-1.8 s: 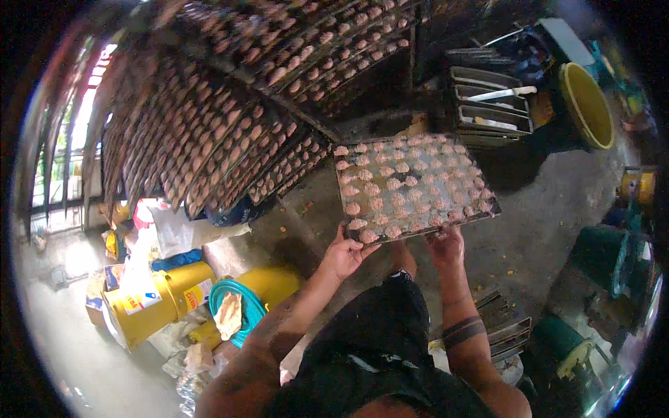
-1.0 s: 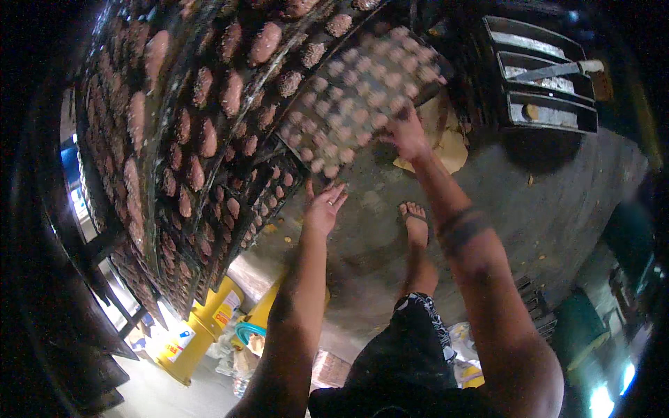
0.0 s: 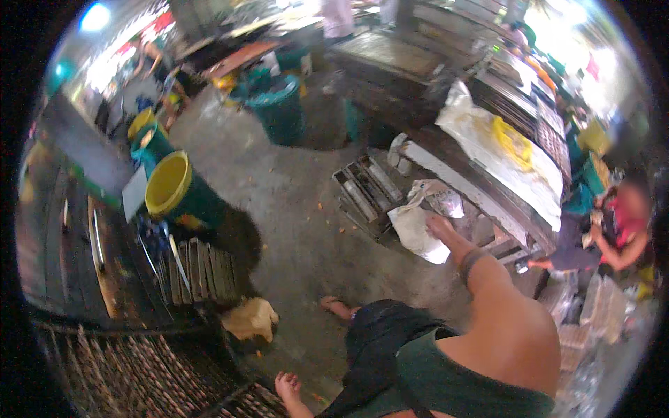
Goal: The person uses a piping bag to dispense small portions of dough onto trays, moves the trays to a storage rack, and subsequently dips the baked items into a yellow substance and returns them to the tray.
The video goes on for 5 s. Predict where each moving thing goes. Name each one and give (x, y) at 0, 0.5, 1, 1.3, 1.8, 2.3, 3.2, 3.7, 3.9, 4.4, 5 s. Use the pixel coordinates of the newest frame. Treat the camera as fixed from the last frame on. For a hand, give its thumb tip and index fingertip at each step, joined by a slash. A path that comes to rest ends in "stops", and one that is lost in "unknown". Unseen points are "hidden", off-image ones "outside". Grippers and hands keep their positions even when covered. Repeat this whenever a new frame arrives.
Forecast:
baking tray of pink dough portions: hidden (464, 22) (464, 22) (464, 22) (468, 25) (506, 96) (501, 76) (450, 132) (439, 144) (463, 143) (470, 137)
left hand: (286, 375)/(281, 371) (363, 262)/(357, 255) (508, 113)/(504, 101) (496, 45)/(493, 48) (468, 28)/(461, 22) (468, 58)/(457, 60) (483, 95)/(466, 81) (461, 140)/(457, 138) (450, 147)/(443, 141) (473, 141)/(455, 127) (468, 146)/(450, 128)
right hand: (420, 230)/(421, 227) (506, 207)/(511, 198) (502, 168)/(503, 153) (518, 178)/(518, 170) (530, 189)/(528, 187) (549, 108)/(539, 98) (540, 100)/(530, 86) (492, 140)/(489, 138) (485, 138)/(483, 136) (496, 141)/(494, 141) (486, 99)/(482, 95)

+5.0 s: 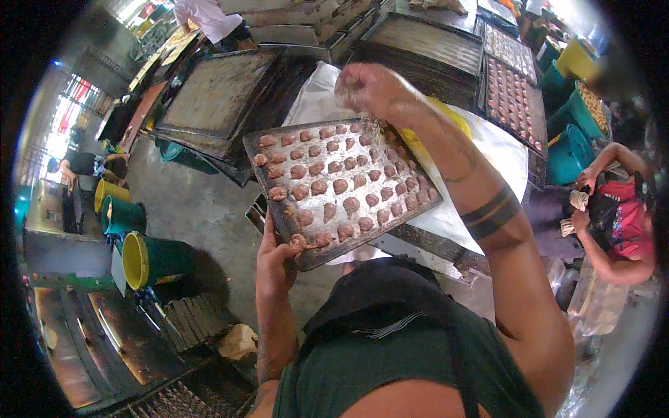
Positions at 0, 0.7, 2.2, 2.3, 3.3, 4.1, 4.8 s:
baking tray of pink dough portions: (340, 186) (330, 190) (324, 196) (339, 185) (344, 227) (231, 408) (213, 374)
left hand: (296, 247)/(284, 203) (295, 249)/(283, 202) (278, 252)/(283, 233) (276, 249)/(285, 234) (263, 322)/(267, 321) outside (251, 395)/(253, 395)
right hand: (348, 109)/(345, 99) (370, 144)/(365, 128) (367, 87)/(373, 85) (382, 108)/(384, 106) (498, 139)/(497, 140) (270, 356)/(260, 355) (222, 355)/(223, 354)

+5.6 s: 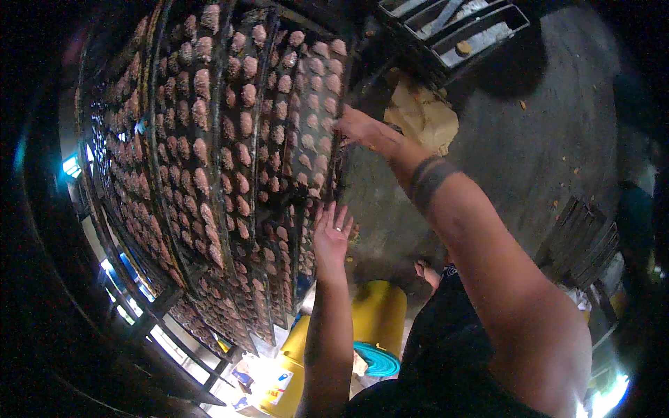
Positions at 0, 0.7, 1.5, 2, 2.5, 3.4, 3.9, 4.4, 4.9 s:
left hand: (324, 218)/(324, 208) (384, 244)/(383, 222) (495, 392)/(502, 385) (481, 391)/(484, 386) (439, 411)/(441, 407) (461, 410)/(464, 407) (493, 415)/(496, 411) (506, 382)/(506, 378) (535, 374)/(535, 370)
right hand: (325, 132)/(324, 128) (547, 328)/(546, 325) (414, 364)/(414, 361) (393, 379)/(392, 374) (383, 384)/(383, 379) outside outside outside outside

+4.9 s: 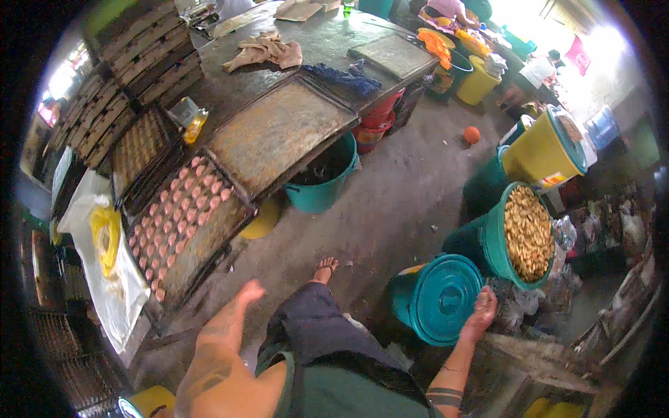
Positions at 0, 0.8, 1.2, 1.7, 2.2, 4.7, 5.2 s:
orange cloth: (435, 46) (435, 46) (435, 46) (429, 60) (474, 36) (441, 33) (458, 42)
left hand: (265, 291)/(263, 291) (458, 107)/(460, 94) (458, 61)/(456, 46) (432, 44)/(429, 45) (477, 34)/(474, 32) (446, 30)/(443, 28) (470, 39)/(466, 36)
right hand: (483, 300)/(484, 297) (468, 220)/(467, 226) (514, 98)/(514, 98) (500, 101)/(498, 103) (483, 39)/(473, 36) (453, 11)/(440, 12) (470, 49)/(463, 51)

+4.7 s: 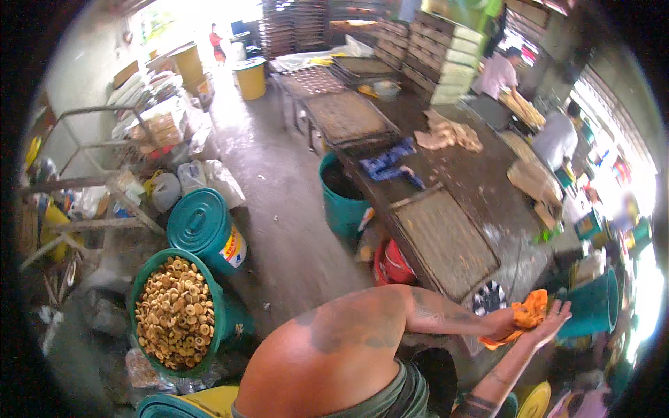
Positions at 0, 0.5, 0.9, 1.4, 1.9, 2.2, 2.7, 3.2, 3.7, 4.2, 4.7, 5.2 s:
orange cloth: (522, 317) (526, 387) (499, 414) (479, 415) (494, 401) (495, 376) (500, 368) (497, 398) (463, 383) (500, 377) (505, 335) (472, 286)
left hand: (524, 309)/(530, 309) (526, 398)/(533, 394) (496, 406)/(498, 407) (480, 411)/(480, 414) (497, 395)/(501, 398) (499, 389)/(507, 384) (498, 360)/(507, 355) (499, 392)/(499, 389) (470, 388)/(474, 384) (504, 383)/(506, 380) (511, 319)/(516, 315) (483, 293)/(493, 285)
right hand: (572, 314)/(564, 299) (508, 407)/(503, 397) (496, 413)/(504, 414) (458, 403)/(467, 399) (495, 404)/(501, 401) (495, 383)/(500, 384) (474, 385)/(491, 373) (494, 402)/(504, 398) outside/(531, 405) (503, 396)/(502, 379) (520, 363)/(517, 330) (527, 302)/(525, 280)

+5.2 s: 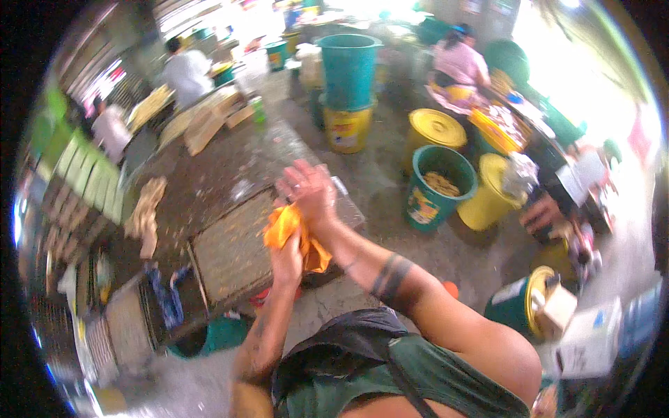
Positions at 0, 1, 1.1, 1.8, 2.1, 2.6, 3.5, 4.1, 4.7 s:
orange cloth: (294, 236) (245, 203) (250, 187) (366, 161) (338, 140) (275, 166) (316, 143) (332, 169) (270, 217)
left hand: (304, 223)/(298, 208) (212, 206)/(232, 195) (210, 193)/(225, 184) (351, 195)/(344, 186) (314, 171)/(309, 169) (251, 185)/(258, 179) (312, 170)/(300, 158) (243, 264)/(238, 256) (169, 280)/(163, 284)
right hand: (326, 169)/(301, 166) (278, 264)/(255, 240) (297, 246)/(286, 227) (354, 138)/(339, 150) (336, 143)/(314, 150) (326, 212)/(312, 190) (317, 148)/(305, 146) (335, 144)/(334, 144) (206, 249)/(199, 239)

